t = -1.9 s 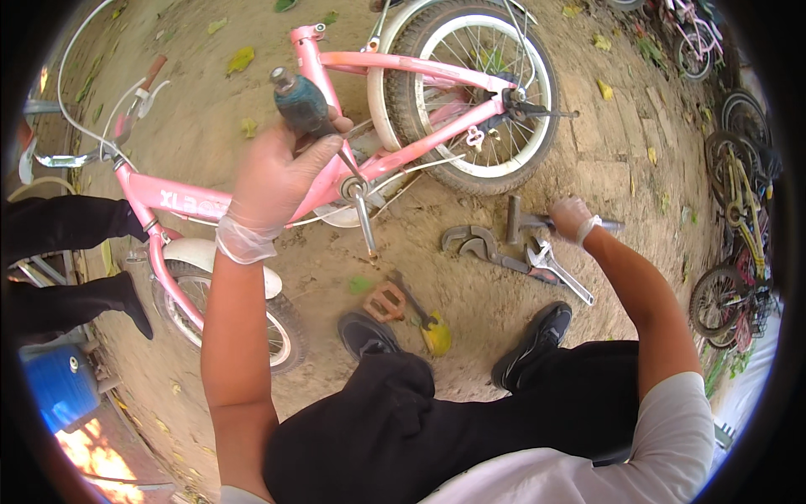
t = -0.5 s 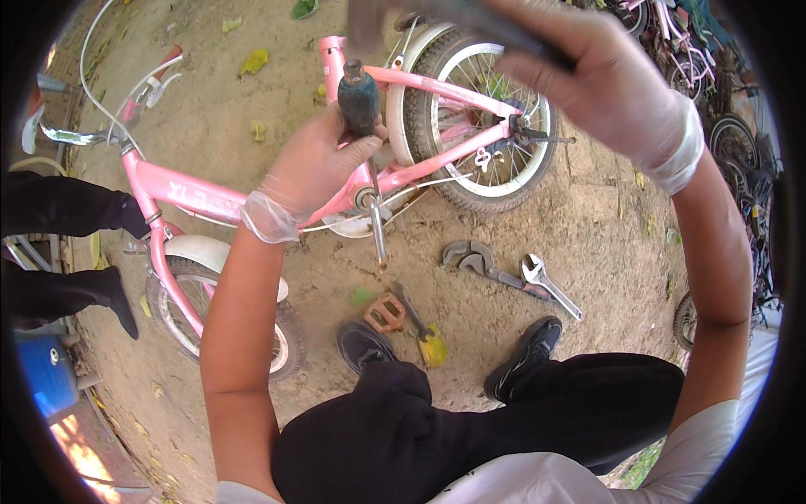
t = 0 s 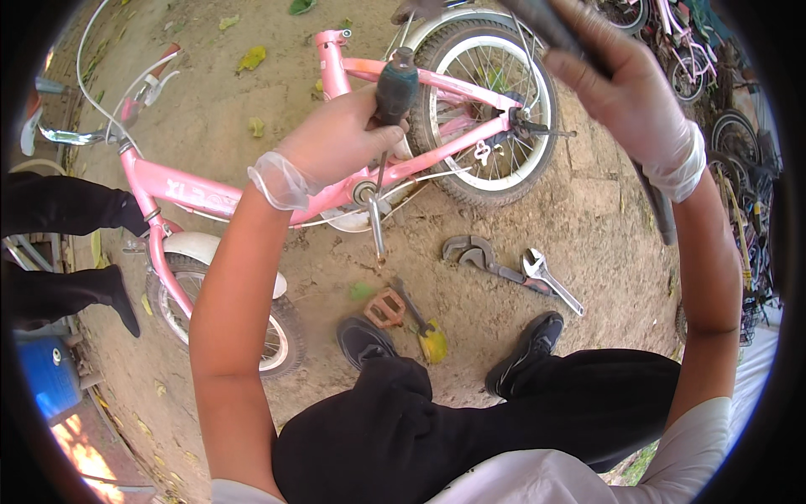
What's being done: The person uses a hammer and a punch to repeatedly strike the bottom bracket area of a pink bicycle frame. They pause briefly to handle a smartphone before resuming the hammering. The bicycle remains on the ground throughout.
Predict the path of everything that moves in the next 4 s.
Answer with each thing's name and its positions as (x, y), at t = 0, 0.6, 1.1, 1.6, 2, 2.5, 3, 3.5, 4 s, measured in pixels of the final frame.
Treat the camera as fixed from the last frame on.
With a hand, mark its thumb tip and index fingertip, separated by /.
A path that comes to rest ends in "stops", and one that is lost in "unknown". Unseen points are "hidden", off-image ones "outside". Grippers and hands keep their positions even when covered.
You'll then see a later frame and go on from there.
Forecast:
metal hammer with dark handle: (554, 30) (542, 103) (575, 84) (592, 87) (585, 108) (560, 136) (575, 131) (554, 125) (542, 129)
screwdriver punch with dark teal handle: (393, 106) (420, 121) (419, 121) (439, 128) (453, 128) (449, 161) (278, 171) (278, 216) (286, 260)
left hand: (394, 139)/(397, 125) (417, 149)/(415, 138) (419, 151)/(414, 140) (436, 157)/(434, 141) (439, 158)/(432, 143) (434, 183)/(436, 166) (315, 167)/(302, 152) (306, 207)/(283, 191) (314, 246)/(290, 234)
right hand: (551, 69)/outside (563, 142)/(551, 79) (578, 129)/(577, 71) (584, 148)/(586, 85) (589, 156)/(593, 97) (574, 178)/(577, 120) (574, 168)/(577, 118) (554, 162)/(557, 111) (546, 170)/(546, 121)

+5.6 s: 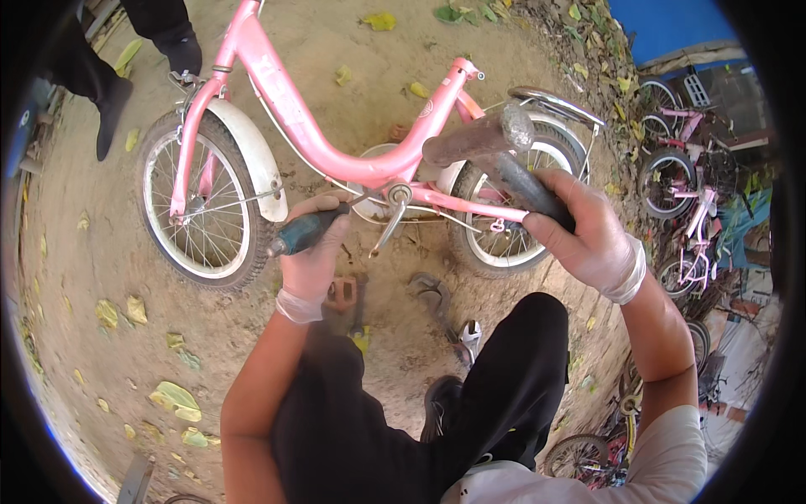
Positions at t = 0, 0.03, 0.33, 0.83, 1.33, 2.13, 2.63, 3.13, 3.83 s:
metal hammer with dark handle: (519, 181) (519, 183) (503, 189) (499, 191) (273, 250) (299, 168) (340, 106) (370, 48) (462, 28)
screwdriver punch with dark teal handle: (321, 223) (321, 225) (329, 231) (339, 236) (343, 211) (348, 172) (363, 151) (380, 139) (393, 127)
left hand: (345, 224)/(335, 204) (345, 224)/(334, 204) (355, 231)/(344, 213) (370, 233)/(360, 217) (362, 225)/(351, 200) (375, 191)/(368, 172) (380, 173)/(383, 159) (386, 165)/(397, 151) (401, 152)/(403, 140)
right hand: (530, 225)/(530, 180) (528, 227)/(528, 180) (517, 231)/(516, 191) (512, 233)/(508, 186) (377, 226)/(283, 214) (384, 176)/(315, 147) (400, 110)/(335, 70) (428, 70)/(374, 12) (498, 65)/(474, 15)

